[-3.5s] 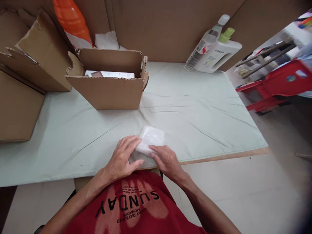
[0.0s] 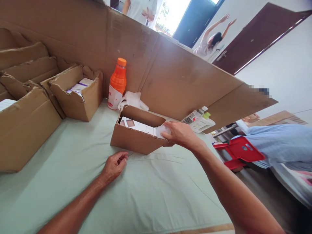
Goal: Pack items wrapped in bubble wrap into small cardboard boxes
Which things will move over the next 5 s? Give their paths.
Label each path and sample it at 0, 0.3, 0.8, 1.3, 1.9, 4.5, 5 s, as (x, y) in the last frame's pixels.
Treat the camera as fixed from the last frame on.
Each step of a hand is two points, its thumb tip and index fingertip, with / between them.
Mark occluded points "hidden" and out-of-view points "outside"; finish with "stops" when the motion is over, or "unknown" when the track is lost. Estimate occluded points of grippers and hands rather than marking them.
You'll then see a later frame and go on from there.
cardboard box with white carton: (139, 131) (139, 131) (139, 131) (142, 132) (140, 132) (215, 140) (215, 140)
cardboard box with purple tissue packs: (78, 93) (78, 93) (78, 93) (78, 93) (78, 93) (78, 93) (84, 99)
left hand: (126, 159)/(128, 155) (126, 159)/(128, 155) (119, 153)/(121, 150) (118, 150)/(109, 134) (118, 148)/(113, 133) (108, 146)/(112, 135) (82, 103)/(83, 88)
right hand: (165, 132)/(164, 129) (166, 132)/(163, 134) (159, 134)/(159, 137) (160, 138)/(161, 141) (154, 154)/(154, 143) (153, 196)/(150, 182) unknown

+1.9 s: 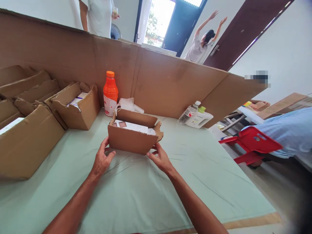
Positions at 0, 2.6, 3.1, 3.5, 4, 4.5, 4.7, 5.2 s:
cardboard box with white carton: (134, 133) (214, 133) stops
cardboard box with purple tissue packs: (77, 106) (77, 106) (81, 109) (75, 165) (123, 146) (128, 154) (128, 154) (121, 148)
bubble wrap sheet: (127, 104) (127, 104) (127, 104) (127, 104) (127, 104) (127, 104) (130, 113) (168, 155)
left hand: (114, 149)/(110, 136) (103, 146)/(106, 136) (79, 112)/(79, 100) (37, 204)/outside (103, 164)/(95, 152) (99, 170)/(94, 168) (98, 169)/(93, 166) (102, 168)/(95, 160)
right hand: (149, 152)/(149, 142) (154, 195)/(150, 181) unknown

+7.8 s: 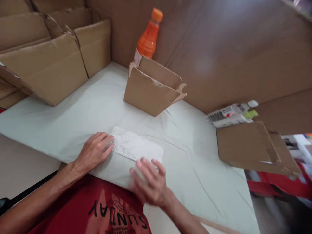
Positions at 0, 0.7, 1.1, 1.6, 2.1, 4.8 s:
bubble wrap sheet: (137, 146) (139, 150) (171, 87) (158, 84) (159, 87) hidden
left hand: (111, 144)/(113, 141) (116, 148)/(121, 146) (142, 82)/(141, 82) (156, 79)/(137, 77) (167, 67)/(148, 71) (142, 158)/(149, 154)
right hand: (140, 174)/(138, 165) (158, 161)/(159, 148) (200, 100)/(196, 93) (182, 91)/(176, 95) (175, 84)/(174, 90) (217, 212)/(226, 215)

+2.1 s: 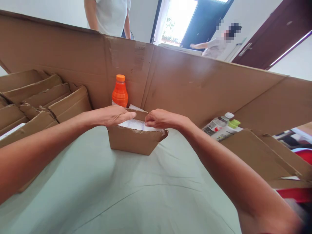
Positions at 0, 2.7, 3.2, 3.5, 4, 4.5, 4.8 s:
cardboard box with white carton: (27, 130) (27, 130) (27, 130) outside outside (44, 158) (95, 152)
left hand: (135, 116)/(120, 121) outside/(150, 220) (27, 191)/(24, 168) outside outside unknown
right hand: (150, 124)/(151, 130) outside outside unknown

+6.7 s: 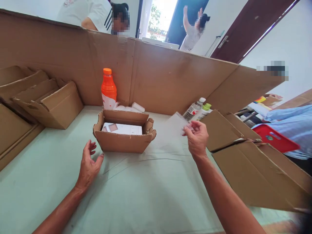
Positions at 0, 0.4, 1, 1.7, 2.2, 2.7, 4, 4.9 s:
cardboard box with white carton: (124, 132) (124, 132) (125, 132) (124, 130) (124, 131) (123, 122) stops
bubble wrap strip: (171, 130) (172, 160) (164, 161) (164, 161) (164, 161) (164, 161) (151, 180) (144, 185)
left hand: (103, 153)/(91, 139) (102, 171)/(90, 156) (106, 150)/(97, 137) (106, 153)/(98, 140) (106, 151)/(97, 139) (106, 150)/(98, 137) (143, 196)/(148, 177) (135, 195)/(139, 179)
right hand: (184, 127)/(191, 123) (180, 181)/(179, 180) (151, 149)/(150, 135) (139, 135)/(141, 126) (141, 154)/(141, 148) (158, 154)/(154, 148) (165, 198)/(159, 193) (156, 197)/(150, 191)

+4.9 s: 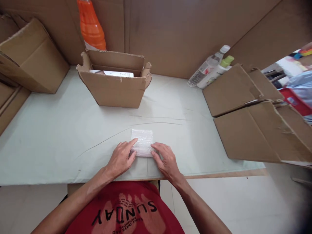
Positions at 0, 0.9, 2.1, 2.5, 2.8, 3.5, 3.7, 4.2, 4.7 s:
cardboard box with white carton: (116, 80) (116, 80) (116, 80) (116, 80) (116, 80) (161, 111) (161, 112) (199, 108) (227, 94)
bubble wrap strip: (142, 143) (135, 153) (144, 77) (153, 92) (160, 104) (176, 133) (176, 133) hidden hidden
left hand: (134, 151)/(139, 139) (132, 152)/(129, 133) (120, 127)/(124, 119) (118, 124)/(121, 119) (97, 105)/(86, 93) (134, 118)/(128, 105) (134, 121)/(126, 108) (173, 112)/(166, 98) (201, 107)/(201, 94)
right hand: (154, 153)/(148, 148) (141, 153)/(143, 139) (148, 73)/(145, 74) (148, 67)/(145, 73) (154, 94)/(154, 89) (174, 146)/(174, 143) (173, 147)/(179, 136) (193, 136)/(198, 131) (206, 121)/(214, 115)

